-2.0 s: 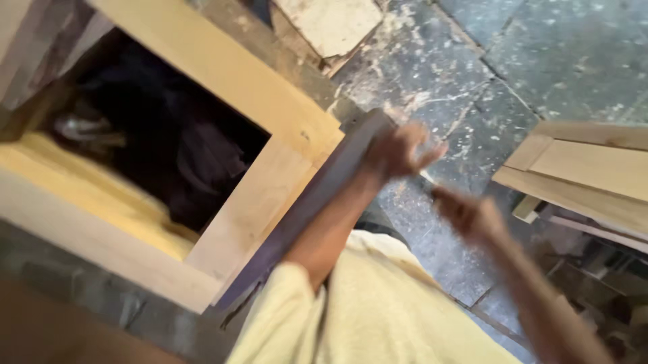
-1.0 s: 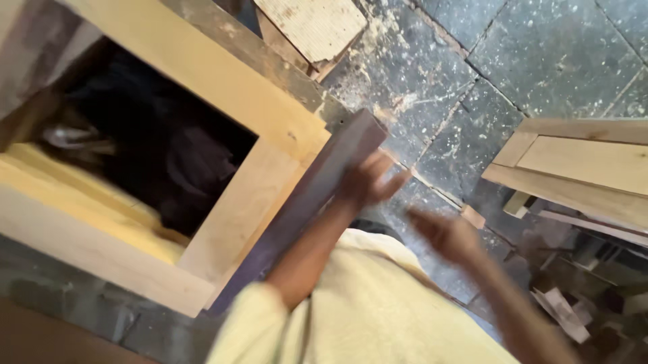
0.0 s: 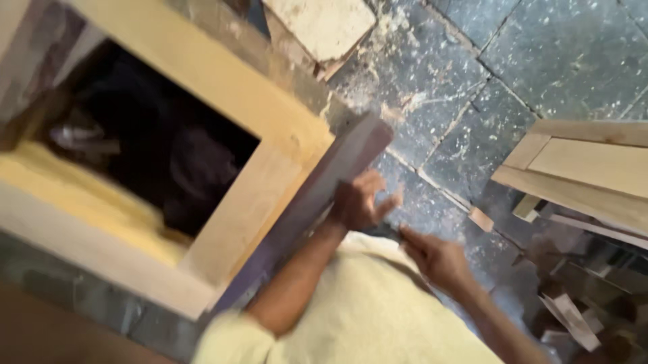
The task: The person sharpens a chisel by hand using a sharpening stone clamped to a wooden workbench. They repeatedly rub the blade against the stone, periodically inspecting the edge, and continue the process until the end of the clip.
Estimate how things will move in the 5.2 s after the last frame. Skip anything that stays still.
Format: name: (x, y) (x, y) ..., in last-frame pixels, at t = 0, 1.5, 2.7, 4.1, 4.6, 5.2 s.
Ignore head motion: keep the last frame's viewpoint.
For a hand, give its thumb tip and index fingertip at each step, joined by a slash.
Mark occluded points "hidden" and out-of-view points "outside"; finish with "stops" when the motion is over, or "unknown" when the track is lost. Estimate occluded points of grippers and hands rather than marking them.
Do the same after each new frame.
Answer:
wide steel chisel: (387, 231) (400, 199) (420, 192) (384, 180) (398, 197) (381, 214)
left hand: (406, 183)/(387, 180) (409, 164)/(396, 148) (430, 193)/(441, 164) (409, 171)/(405, 130) (396, 174)/(388, 141) (375, 186)/(370, 167)
right hand: (406, 234)/(402, 216) (418, 218)/(413, 202) (399, 218)/(394, 210) (395, 185)/(398, 178) (411, 202)/(405, 194) (406, 213)/(402, 202)

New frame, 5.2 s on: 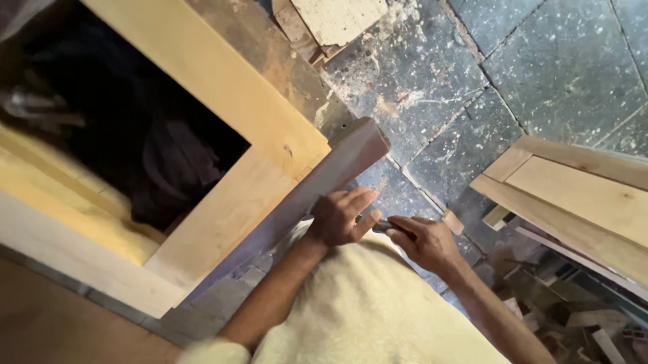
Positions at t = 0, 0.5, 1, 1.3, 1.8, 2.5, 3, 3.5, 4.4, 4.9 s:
wide steel chisel: (383, 226) (385, 216) (388, 208) (419, 185) (403, 193) (413, 180) (421, 170) (421, 163) (417, 188) (421, 176)
left hand: (388, 200)/(385, 179) (394, 191)/(390, 169) (394, 187)/(386, 170) (423, 154)/(416, 133) (414, 166)/(403, 149) (419, 156)/(406, 141) (427, 145)/(412, 135) (429, 146)/(420, 126) (422, 171)/(412, 143) (424, 161)/(418, 131)
right hand: (405, 228)/(401, 215) (405, 212)/(401, 198) (409, 217)/(405, 205) (436, 190)/(424, 180) (417, 205)/(415, 195) (430, 183)/(427, 173) (435, 178)/(434, 170) (436, 172)/(433, 162) (429, 192)/(425, 182) (437, 182)/(433, 174)

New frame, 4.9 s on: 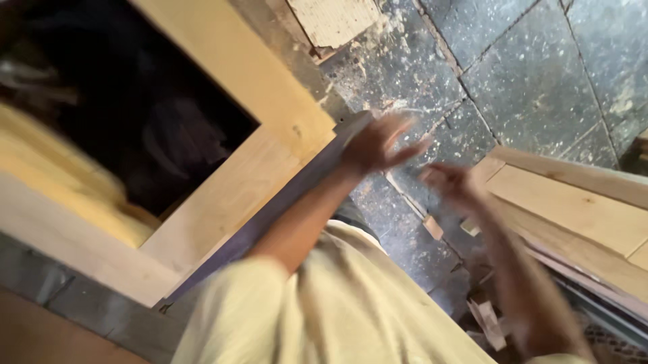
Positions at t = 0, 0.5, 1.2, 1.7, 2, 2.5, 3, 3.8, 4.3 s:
wide steel chisel: (413, 170) (423, 154) (390, 189) (432, 153) (408, 176) (430, 187) (432, 183) (394, 169) (405, 174)
left hand: (418, 153)/(411, 126) (426, 135)/(417, 114) (393, 161)/(386, 132) (444, 88)/(442, 57) (398, 150)/(400, 121) (451, 185)/(455, 153) (447, 178)/(455, 144) (399, 162)/(400, 135) (426, 164)/(438, 124)
right hand: (428, 176)/(424, 170) (434, 167)/(432, 159) (408, 202)/(404, 191) (421, 194)/(423, 182) (388, 210)/(386, 199) (396, 221)/(395, 217) (402, 214)/(400, 212) (395, 204)/(390, 185) (400, 186)/(410, 161)

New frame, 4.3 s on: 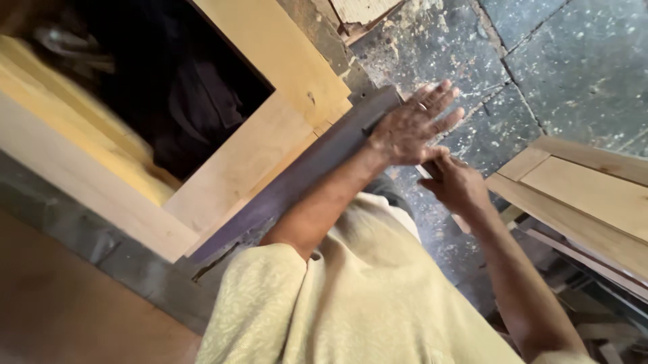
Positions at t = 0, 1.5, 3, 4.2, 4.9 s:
wide steel chisel: (425, 164) (433, 175) (416, 190) (435, 153) (441, 166)
left hand: (447, 154)/(463, 110) (435, 163)/(438, 133) (432, 152)/(423, 134) (440, 125)/(420, 125) (446, 132)/(439, 114)
right hand: (419, 178)/(432, 151) (440, 190)/(438, 179) (431, 203)/(432, 191) (447, 165)/(450, 155) (449, 177)/(449, 174)

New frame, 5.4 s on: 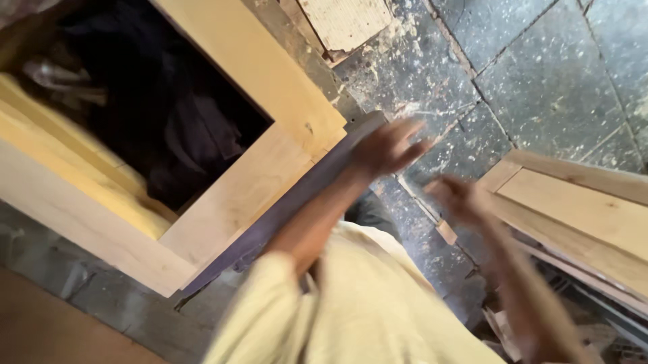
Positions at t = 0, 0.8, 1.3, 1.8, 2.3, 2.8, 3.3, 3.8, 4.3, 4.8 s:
wide steel chisel: (419, 181) (409, 174) (408, 175) (417, 168) (415, 158) (423, 166) (424, 165) (423, 156) (426, 157) (431, 156)
left hand: (423, 146)/(417, 124) (418, 156)/(404, 143) (419, 148)/(410, 127) (425, 160)/(415, 134) (423, 148)/(403, 141) (431, 149)/(414, 138) (433, 143)/(413, 139) (430, 139)/(423, 122) (437, 135)/(429, 113) (441, 140)/(436, 108)
right hand: (426, 190)/(424, 181) (423, 187)/(421, 185) (419, 186)/(420, 177) (430, 180)/(432, 169) (428, 170)/(430, 162) (436, 176)/(439, 165) (433, 182)/(433, 175) (438, 175)/(439, 169) (441, 172)/(444, 167) (443, 173)/(443, 170)

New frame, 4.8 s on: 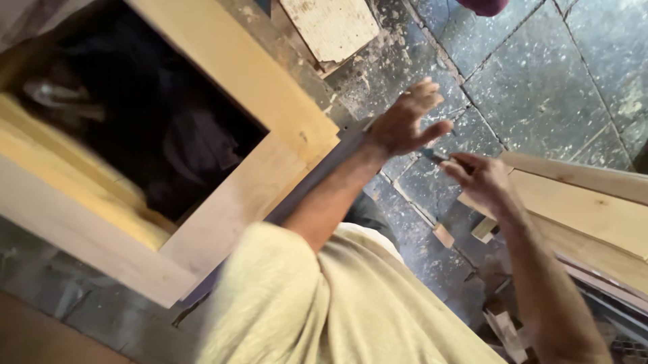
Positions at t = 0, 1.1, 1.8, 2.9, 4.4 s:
wide steel chisel: (430, 154) (410, 193) (482, 179) (498, 163) (321, 201)
left hand: (439, 137)/(434, 107) (402, 161)/(403, 142) (501, 179)/(514, 140) (518, 148)/(537, 114) (350, 230)/(356, 210)
right hand: (443, 171)/(443, 168) (390, 225)/(387, 222) (443, 214)/(440, 212) (463, 188)/(461, 185) (340, 248)/(349, 242)

